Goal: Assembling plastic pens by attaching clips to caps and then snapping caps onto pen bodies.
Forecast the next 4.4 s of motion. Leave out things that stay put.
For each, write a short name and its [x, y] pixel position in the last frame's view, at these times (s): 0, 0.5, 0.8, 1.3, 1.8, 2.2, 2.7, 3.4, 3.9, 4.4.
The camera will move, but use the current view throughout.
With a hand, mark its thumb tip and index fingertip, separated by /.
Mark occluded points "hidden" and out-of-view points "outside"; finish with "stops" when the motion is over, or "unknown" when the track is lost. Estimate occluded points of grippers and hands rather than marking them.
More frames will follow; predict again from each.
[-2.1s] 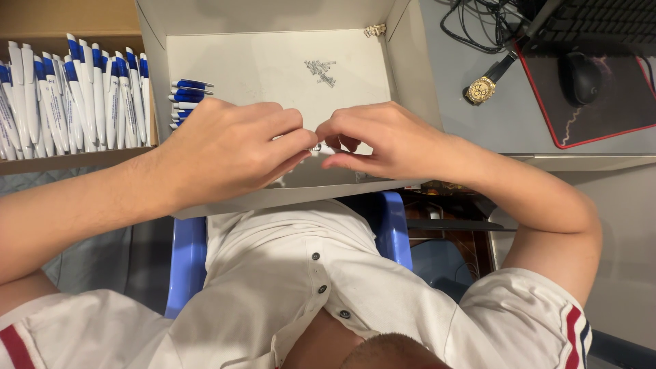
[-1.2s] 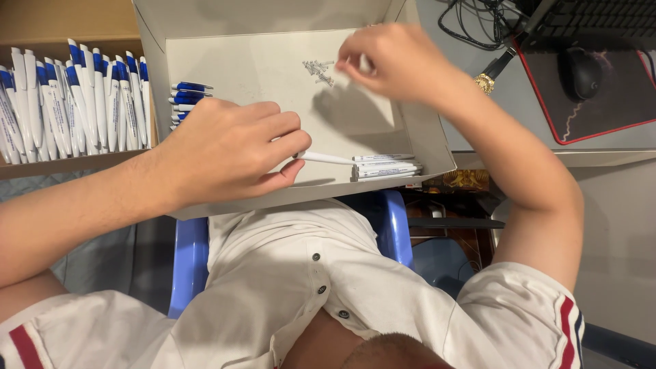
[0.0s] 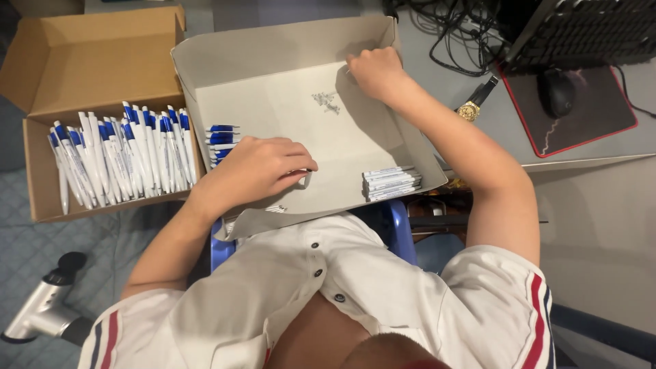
white pen barrel: [303, 178] [298, 179] [299, 180] [301, 180] [302, 176] [292, 162] [315, 148] [319, 159] [315, 160] [313, 156]
small metal ring: hidden hidden hidden hidden hidden hidden [323, 144] [323, 156] [318, 158] [317, 154]
left hand: [303, 172]/[311, 171] [302, 174]/[311, 175] [302, 175]/[309, 174] [302, 175]/[310, 174] [301, 171]/[308, 171] [294, 155]/[299, 154] [311, 149]/[317, 143] [312, 162]/[310, 149] stops
right hand: [374, 72]/[364, 71] [366, 70]/[361, 70] [370, 72]/[362, 71] [381, 77]/[368, 78] [369, 74]/[365, 71] [332, 97]/[332, 99] [330, 146]/[328, 147] [329, 154]/[321, 156] [324, 155]/[318, 159] [324, 154]/[320, 159]

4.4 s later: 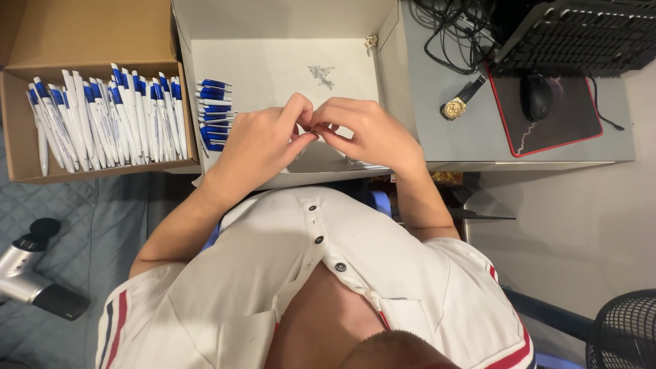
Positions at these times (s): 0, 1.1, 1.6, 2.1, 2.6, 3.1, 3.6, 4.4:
white pen barrel: [309, 130] [313, 119] [313, 119] [319, 111] [323, 126] [319, 122] [321, 115] [343, 103]
small metal ring: [313, 128] [317, 116] [318, 117] [323, 108] [328, 123] [324, 119] [322, 112] hidden
left hand: [307, 137]/[305, 124] [308, 125]/[308, 108] [313, 125]/[313, 111] [313, 118]/[311, 107] [321, 131]/[312, 121] [316, 123]/[308, 115] [318, 122]/[309, 102] [231, 63]/[232, 55]
right hand: [319, 128]/[316, 133] [329, 114]/[318, 116] [330, 115]/[318, 115] [334, 103]/[323, 104] [342, 111]/[331, 115] [339, 107]/[328, 115] [337, 103]/[323, 108] [345, 105]/[336, 96]

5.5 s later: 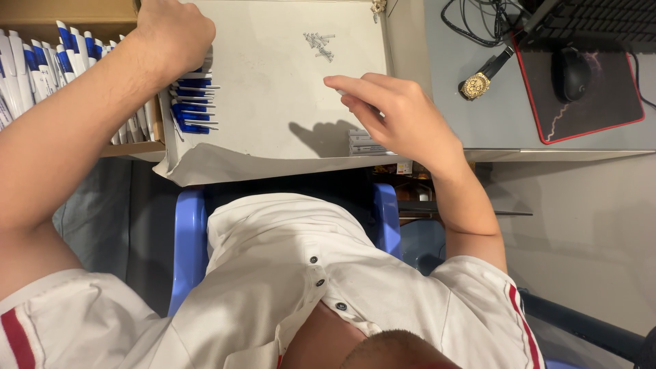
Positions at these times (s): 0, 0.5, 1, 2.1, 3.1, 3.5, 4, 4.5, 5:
white pen barrel: [343, 93] [345, 88] [352, 94] [337, 117] [344, 116] [335, 120] [332, 120] [335, 119] [342, 128]
blue pen cap with white clip: hidden [221, 38] [259, 85] [311, 115] [320, 112] [299, 118] [274, 123] [282, 128] [288, 141]
left hand: [173, 40]/[179, 52] [214, 43]/[203, 30] [261, 80]/[258, 75] [313, 120]/[305, 115] [315, 111]/[311, 114] [305, 124]/[303, 113] [283, 126]/[291, 115] [288, 134]/[301, 117] [295, 144]/[309, 132]
right hand: [351, 97]/[330, 84] [355, 91]/[333, 78] [353, 96]/[340, 92] [320, 117]/[320, 110] [317, 119]/[330, 102] [321, 124]/[326, 101] [360, 122]/[354, 113] [365, 116]/[356, 113] [370, 121]/[362, 123]

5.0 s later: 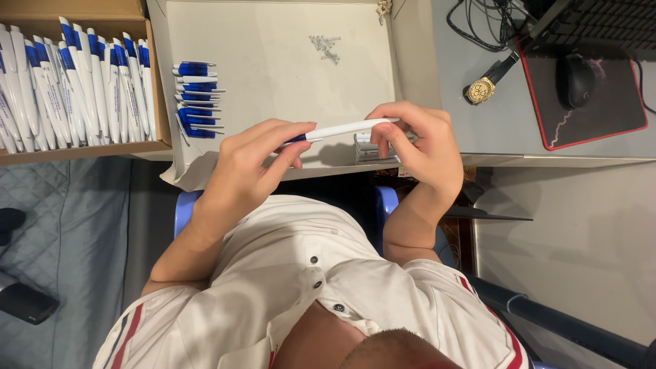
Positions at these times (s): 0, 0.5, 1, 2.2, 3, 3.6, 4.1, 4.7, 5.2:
white pen barrel: [350, 127] [344, 129] [338, 122] [332, 115] [333, 121] [334, 123] stops
blue pen cap with white clip: [294, 138] [290, 135] [283, 127] [272, 117] [270, 125] [271, 126] [278, 134] stops
left hand: [301, 142]/[316, 130] [300, 140]/[310, 123] [301, 131]/[307, 118] [291, 120]/[293, 104] [286, 128]/[284, 117] [279, 130]/[286, 118] [291, 137]/[295, 126] [282, 134]/[289, 125] [286, 134]/[291, 124]
right hand: [378, 120]/[370, 122] [381, 120]/[369, 128] [375, 110]/[368, 138] [370, 108]/[362, 126] [362, 119]/[359, 107] [371, 117]/[362, 117] [380, 116]/[374, 146] [366, 123]/[360, 115] [369, 119]/[359, 128]

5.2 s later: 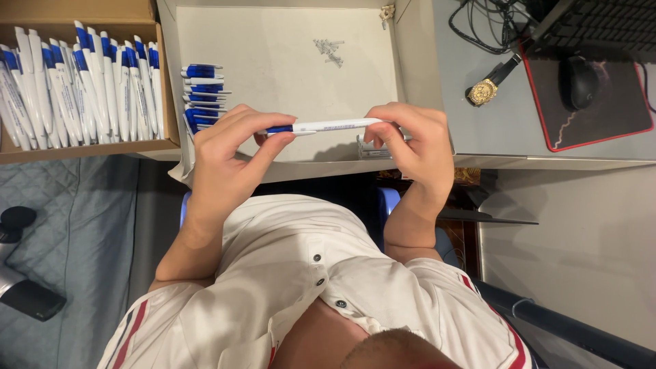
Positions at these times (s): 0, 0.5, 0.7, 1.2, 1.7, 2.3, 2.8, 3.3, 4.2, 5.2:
white pen barrel: [337, 125] [337, 129] [337, 130] [342, 135] [344, 139] [338, 160] [337, 138] [337, 133] [336, 132] [237, 119]
blue pen cap with white clip: [279, 129] [279, 133] [279, 133] [281, 138] [291, 146] [276, 166] [284, 142] [278, 133] [277, 136] [183, 95]
left hand: [291, 132]/[296, 122] [293, 137]/[294, 124] [293, 138]/[295, 124] [291, 139]/[294, 126] [284, 141]/[293, 136] [282, 173]/[285, 155] [279, 141]/[290, 136] [284, 139]/[287, 127] [274, 143]/[285, 131] [187, 100]/[171, 79]
right hand: [372, 117]/[363, 126] [377, 119]/[378, 151] [380, 121]/[379, 151] [380, 129]/[369, 135] [380, 132]/[373, 138] [381, 152]/[369, 152] [375, 134]/[366, 134] [374, 124]/[371, 154] [371, 125]/[358, 125] [369, 120]/[362, 110]

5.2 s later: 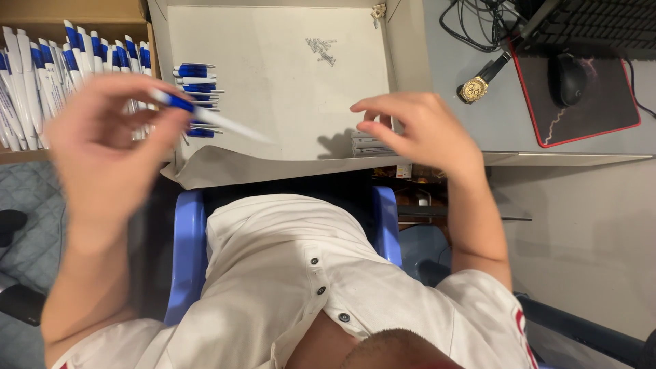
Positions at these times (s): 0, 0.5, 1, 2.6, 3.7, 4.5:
white pen barrel: [232, 125] [99, 95] [40, 82] hidden hidden hidden
blue pen cap with white clip: [178, 103] [70, 48] [22, 23] hidden hidden hidden
right hand: [362, 124]/[355, 115] [369, 132]/[365, 121] [369, 134]/[372, 132] [370, 135]/[367, 132] [370, 136]/[367, 133] [370, 143]/[368, 138]

